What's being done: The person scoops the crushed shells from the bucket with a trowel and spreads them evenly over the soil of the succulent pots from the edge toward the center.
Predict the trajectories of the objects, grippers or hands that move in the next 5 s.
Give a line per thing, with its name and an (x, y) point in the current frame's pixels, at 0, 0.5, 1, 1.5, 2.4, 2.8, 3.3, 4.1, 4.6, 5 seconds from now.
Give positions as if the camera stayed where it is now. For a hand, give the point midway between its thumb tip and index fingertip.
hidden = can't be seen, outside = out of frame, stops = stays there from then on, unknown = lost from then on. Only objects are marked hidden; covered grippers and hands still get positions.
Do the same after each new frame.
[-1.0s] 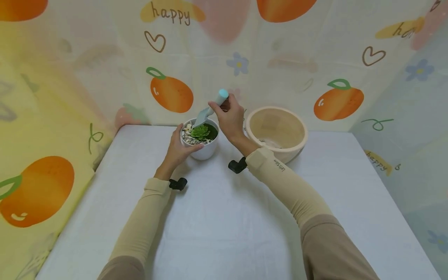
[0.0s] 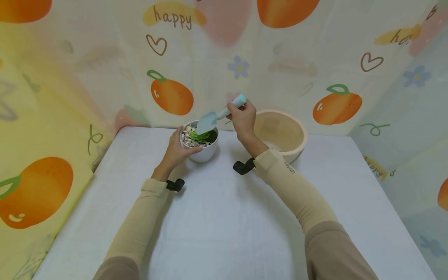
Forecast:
light blue trowel: (220, 116) (225, 112) (231, 106) (245, 99) (273, 102) (285, 105) (293, 114) (282, 130) (279, 134) (276, 135)
left hand: (189, 136) (188, 136) (188, 134) (196, 125) unknown
right hand: (226, 104) (232, 99) (239, 92) (255, 84) (285, 85) (298, 89) (306, 100) (282, 117) (272, 127) (269, 129)

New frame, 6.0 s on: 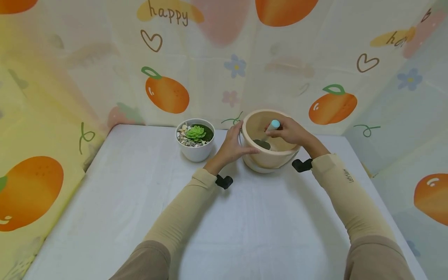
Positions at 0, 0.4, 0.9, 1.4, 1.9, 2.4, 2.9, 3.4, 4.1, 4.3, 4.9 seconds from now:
light blue trowel: (267, 136) (266, 136) (267, 135) (269, 136) (270, 134) (275, 132) (278, 129) (286, 126) stops
scoop of crushed shells: hidden hidden hidden hidden hidden (259, 144) (259, 139) (267, 130) stops
right hand: (261, 132) (260, 129) (262, 126) (265, 128) (267, 125) (280, 117) (287, 115) (299, 112) (303, 110) (305, 110) (305, 113)

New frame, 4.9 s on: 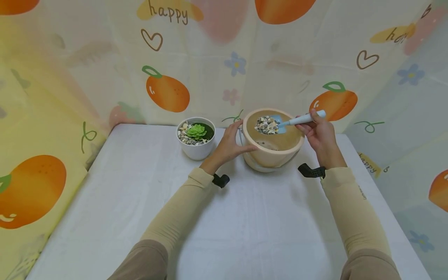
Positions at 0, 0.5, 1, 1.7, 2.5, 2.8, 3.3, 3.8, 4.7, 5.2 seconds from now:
light blue trowel: (288, 122) (288, 121) (288, 119) (283, 116) (271, 113) (263, 114) (250, 116) (242, 115) (226, 116) (222, 117)
scoop of crushed shells: (267, 125) (266, 124) (264, 119) (260, 117) (247, 115) (240, 115) (228, 118) (219, 118) (203, 118) (200, 120)
left hand: (245, 133) (244, 132) (237, 131) (226, 129) (210, 122) (204, 122) (194, 125) (188, 125) (184, 129) (184, 133)
right hand: (305, 111) (306, 110) (306, 107) (301, 105) (288, 103) (280, 103) (266, 106) (258, 105) (240, 105) (235, 106)

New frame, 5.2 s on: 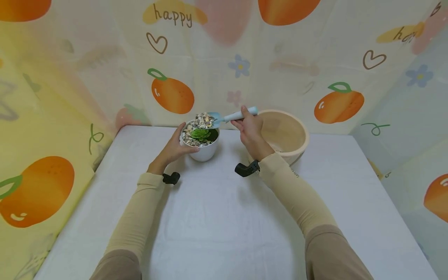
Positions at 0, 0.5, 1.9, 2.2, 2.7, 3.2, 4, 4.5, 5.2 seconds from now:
light blue trowel: (226, 118) (224, 119) (222, 122) (221, 122) (218, 121) stops
scoop of crushed shells: (204, 121) (202, 124) (202, 126) (201, 127) stops
right hand: (238, 107) (236, 108) (231, 112) (230, 112) (225, 112) stops

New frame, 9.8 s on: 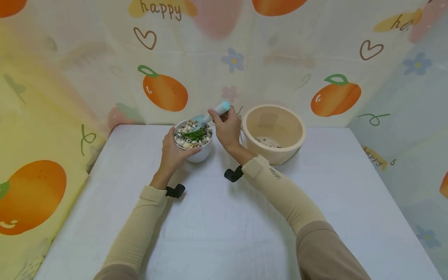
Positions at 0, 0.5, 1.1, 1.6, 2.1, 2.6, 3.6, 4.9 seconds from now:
light blue trowel: (208, 118) (207, 118) (205, 119) (206, 120) (205, 120) (204, 119) (204, 118) (225, 111)
right hand: (208, 111) (207, 111) (206, 112) (206, 113) (206, 113) (205, 112) (204, 111) (226, 101)

